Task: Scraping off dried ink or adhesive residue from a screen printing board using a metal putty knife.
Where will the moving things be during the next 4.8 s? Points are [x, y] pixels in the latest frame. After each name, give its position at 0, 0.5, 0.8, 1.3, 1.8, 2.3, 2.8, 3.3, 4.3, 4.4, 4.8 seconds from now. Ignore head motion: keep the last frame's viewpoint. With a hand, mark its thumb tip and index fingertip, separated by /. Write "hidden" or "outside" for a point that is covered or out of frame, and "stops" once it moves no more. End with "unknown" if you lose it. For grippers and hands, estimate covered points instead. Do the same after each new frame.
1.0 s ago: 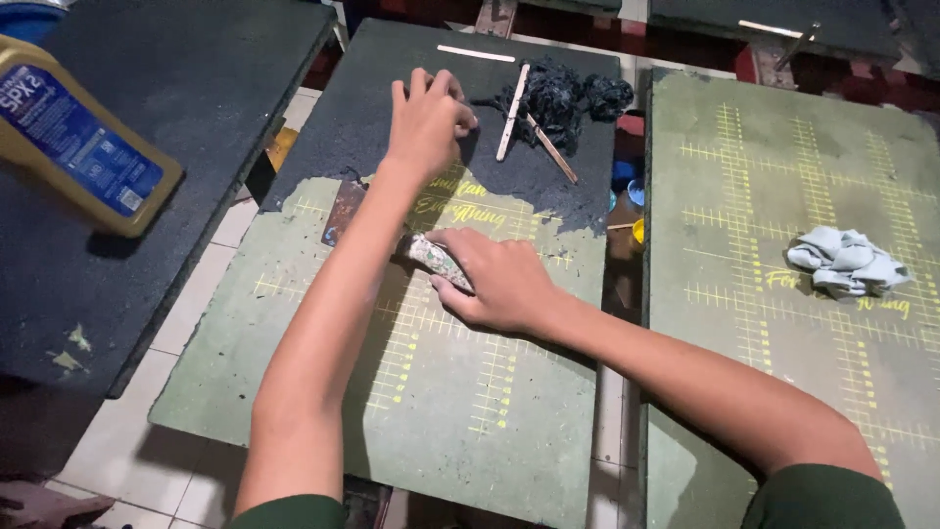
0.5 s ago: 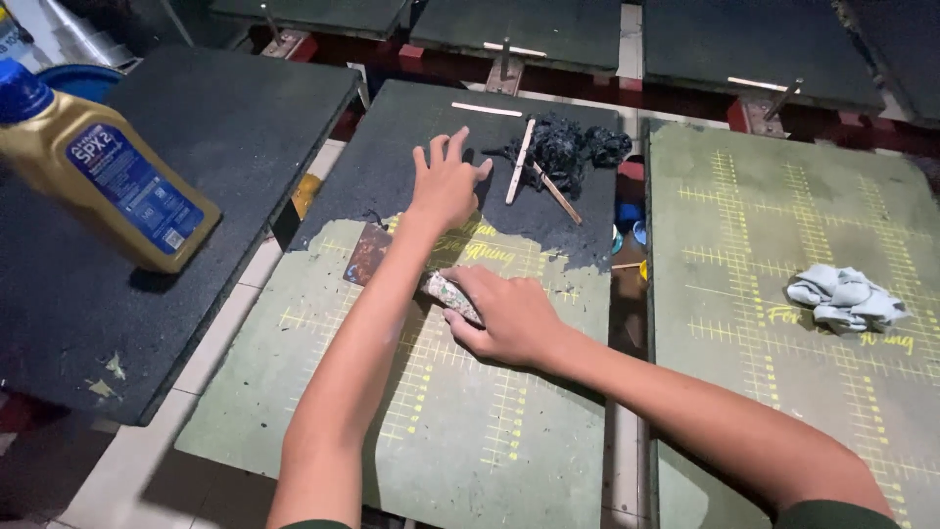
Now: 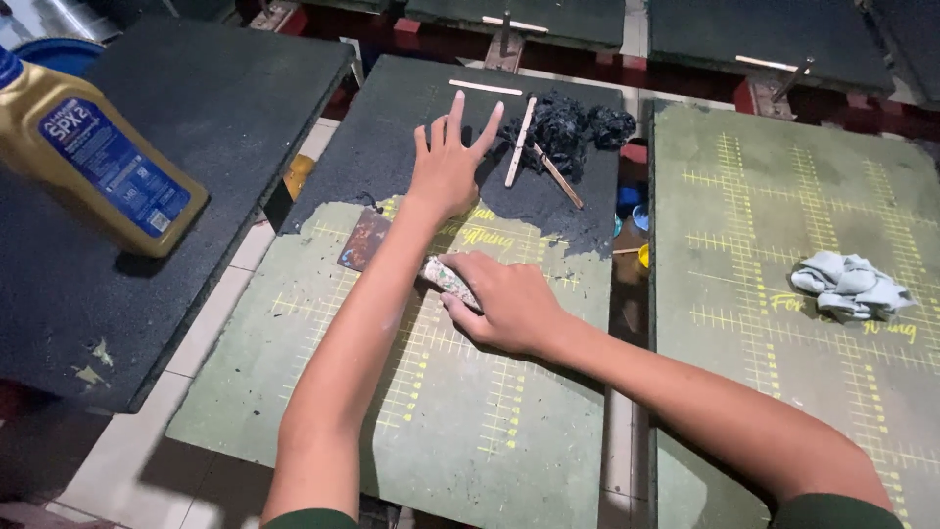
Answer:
metal putty knife with patterned handle: [423, 266] [424, 265] [428, 267] [426, 268] [421, 270] [414, 284] [405, 305] [427, 302] [431, 295] [429, 297] [415, 293]
left hand: [469, 180]/[496, 111] [465, 186]/[485, 161] [462, 177]/[488, 159] [451, 166]/[488, 147] [440, 128]/[464, 93] [385, 209]/[386, 200] [383, 191]/[386, 185] [468, 130]/[502, 120] [481, 148]/[491, 112] [480, 149]/[486, 113] [376, 137]/[385, 135]
right hand: [447, 301]/[441, 262] [447, 302]/[440, 263] [446, 300]/[443, 260] [443, 297]/[442, 263] [441, 301]/[442, 267] [446, 321]/[442, 282] [443, 333]/[431, 300] [445, 325]/[438, 291] [448, 318]/[447, 289] [449, 318]/[445, 289] [446, 320]/[436, 286]

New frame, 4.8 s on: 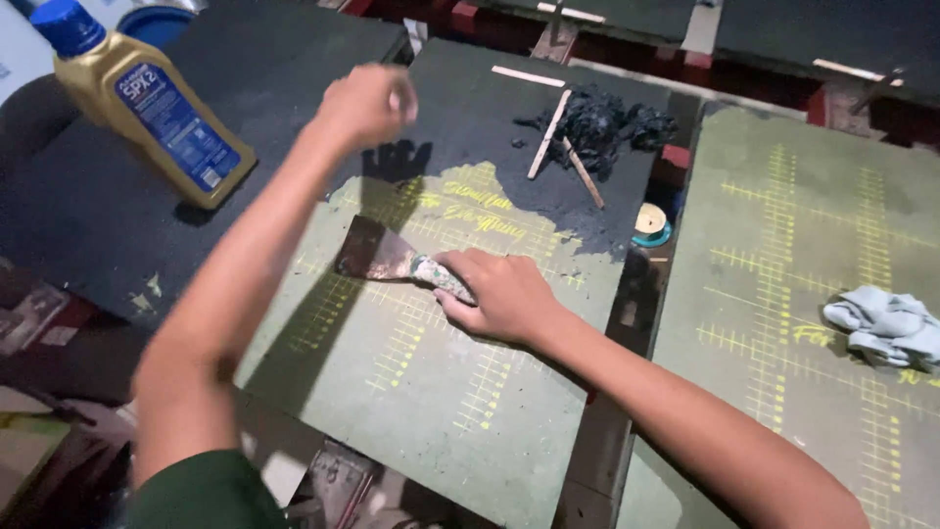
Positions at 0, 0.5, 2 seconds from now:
left hand: [404, 115]/[414, 114] [400, 186]/[395, 180] [525, 157]/[528, 105]

